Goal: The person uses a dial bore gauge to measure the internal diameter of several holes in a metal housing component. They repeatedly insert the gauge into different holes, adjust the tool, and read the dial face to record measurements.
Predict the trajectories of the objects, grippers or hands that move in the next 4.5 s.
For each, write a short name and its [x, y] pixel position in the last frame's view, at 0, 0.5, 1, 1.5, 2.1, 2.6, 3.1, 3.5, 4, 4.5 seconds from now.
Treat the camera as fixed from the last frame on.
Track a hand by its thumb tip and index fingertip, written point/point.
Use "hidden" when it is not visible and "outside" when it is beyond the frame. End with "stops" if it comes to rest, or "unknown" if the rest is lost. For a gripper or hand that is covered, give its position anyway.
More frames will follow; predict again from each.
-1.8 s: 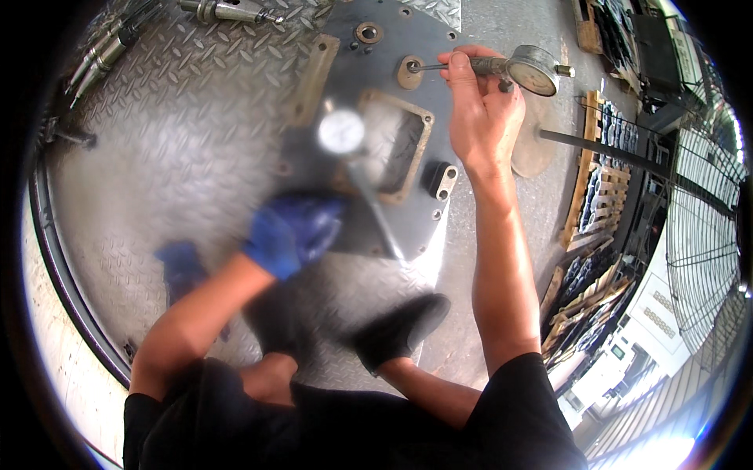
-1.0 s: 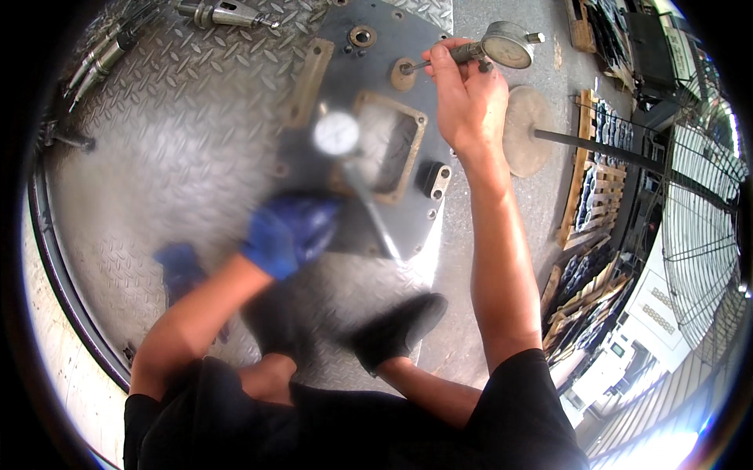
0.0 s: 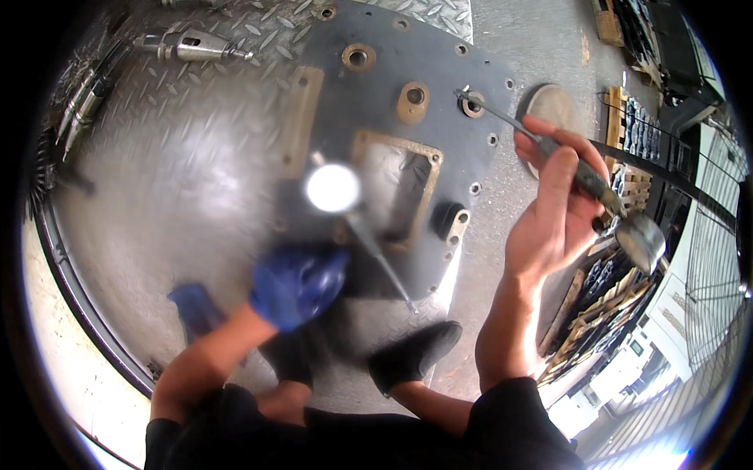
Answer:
small dial bore gauge: [579, 172] [546, 162] [526, 151] [497, 140] [493, 92] [497, 95] [496, 94] [491, 94] [495, 71] [496, 102]
left hand: [335, 276]/[347, 254] [328, 290]/[343, 263] [329, 289]/[343, 264] [338, 270]/[348, 252] [344, 263]/[354, 242] stops
right hand: [564, 148]/[561, 126] [532, 154]/[531, 128] [486, 134]/[498, 113] [449, 123]/[458, 105] [451, 85]/[455, 81] [460, 83]/[454, 84] [455, 81]/[453, 83] [451, 84]/[453, 87] [456, 65]/[456, 71] [456, 88]/[455, 89]

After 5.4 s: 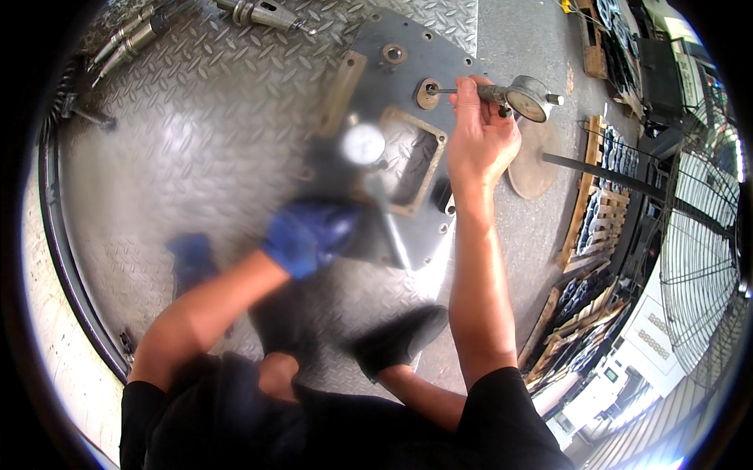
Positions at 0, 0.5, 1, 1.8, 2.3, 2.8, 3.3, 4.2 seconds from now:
small dial bore gauge: [493, 93] [493, 76] [498, 90] [490, 112] [491, 83] [493, 93] [495, 83] [499, 80]

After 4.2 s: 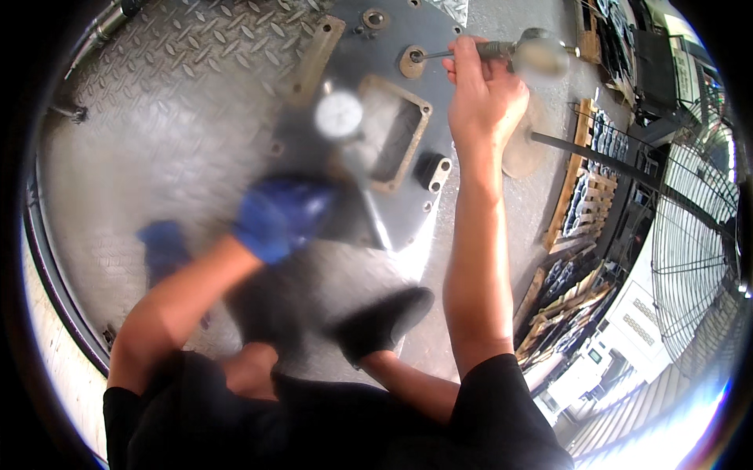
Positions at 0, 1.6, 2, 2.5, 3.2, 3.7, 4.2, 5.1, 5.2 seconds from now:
small dial bore gauge: [494, 49] [491, 67] [497, 54] [496, 60] [522, 66] [553, 88] [439, 180] [416, 192] [416, 192]
right hand: [465, 40]/[458, 48] [463, 52]/[458, 58] [468, 42]/[460, 49] [469, 46]/[459, 53] [497, 45]/[487, 48] [523, 76]/[509, 78] [431, 192]/[434, 197] [402, 208]/[425, 218] [373, 205]/[399, 206]

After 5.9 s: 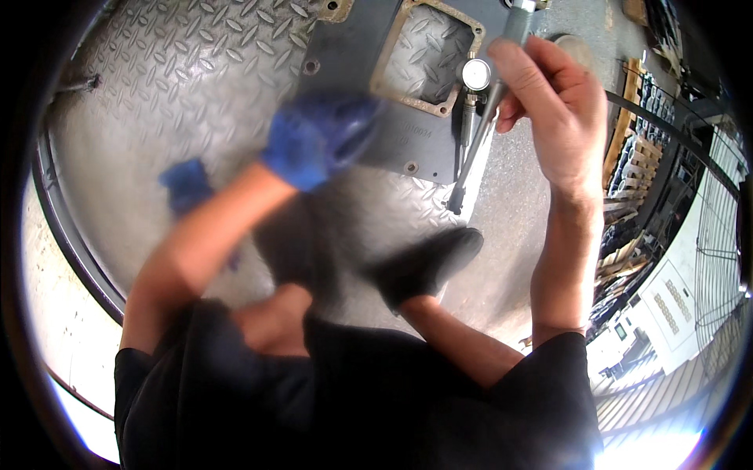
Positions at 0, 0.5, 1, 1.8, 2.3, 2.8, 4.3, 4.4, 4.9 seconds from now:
large dial bore gauge: [508, 53] [553, 25] [595, 28] outside outside outside outside outside outside
right hand: [494, 47]/[488, 57] [525, 18]/[528, 35] [557, 7]/[561, 24] outside outside outside outside stops

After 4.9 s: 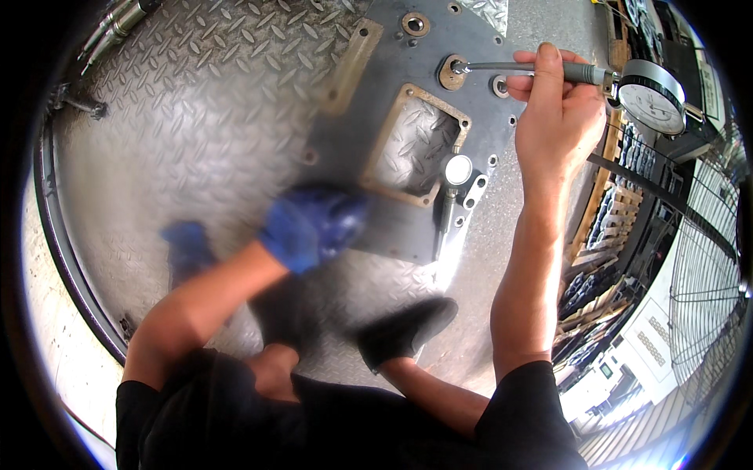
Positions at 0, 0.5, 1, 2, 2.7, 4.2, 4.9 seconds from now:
large dial bore gauge: [572, 72] [570, 73] [569, 72] [574, 92] [573, 94] [572, 69] [566, 71]
left hand: [352, 221]/[370, 197] [354, 221]/[370, 197] [353, 219]/[369, 197] [345, 238]/[366, 219] [344, 236]/[362, 220] [339, 250]/[357, 218] [345, 227]/[362, 209]
right hand: [544, 44]/[529, 57] [542, 45]/[528, 60] [540, 44]/[525, 59] [559, 63]/[551, 67] [546, 77]/[555, 79] [547, 45]/[542, 45] [531, 38]/[526, 54]

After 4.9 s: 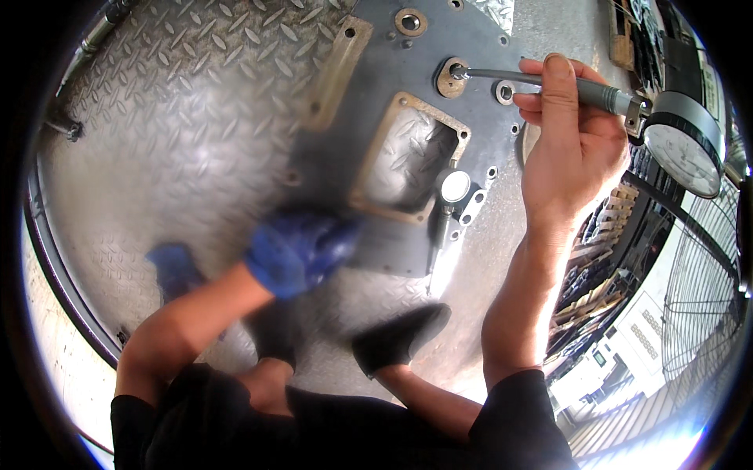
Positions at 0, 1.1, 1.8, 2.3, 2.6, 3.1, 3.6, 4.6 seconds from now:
large dial bore gauge: [588, 93] [589, 95] [574, 95] [573, 96] [569, 104] [590, 136] [583, 221] [290, 277]
right hand: [553, 51]/[542, 66] [556, 54]/[544, 65] [543, 64]/[537, 76] [545, 64]/[537, 76] [539, 72]/[533, 81] [567, 100]/[562, 97] [601, 209]/[568, 193] [295, 298]/[301, 288]

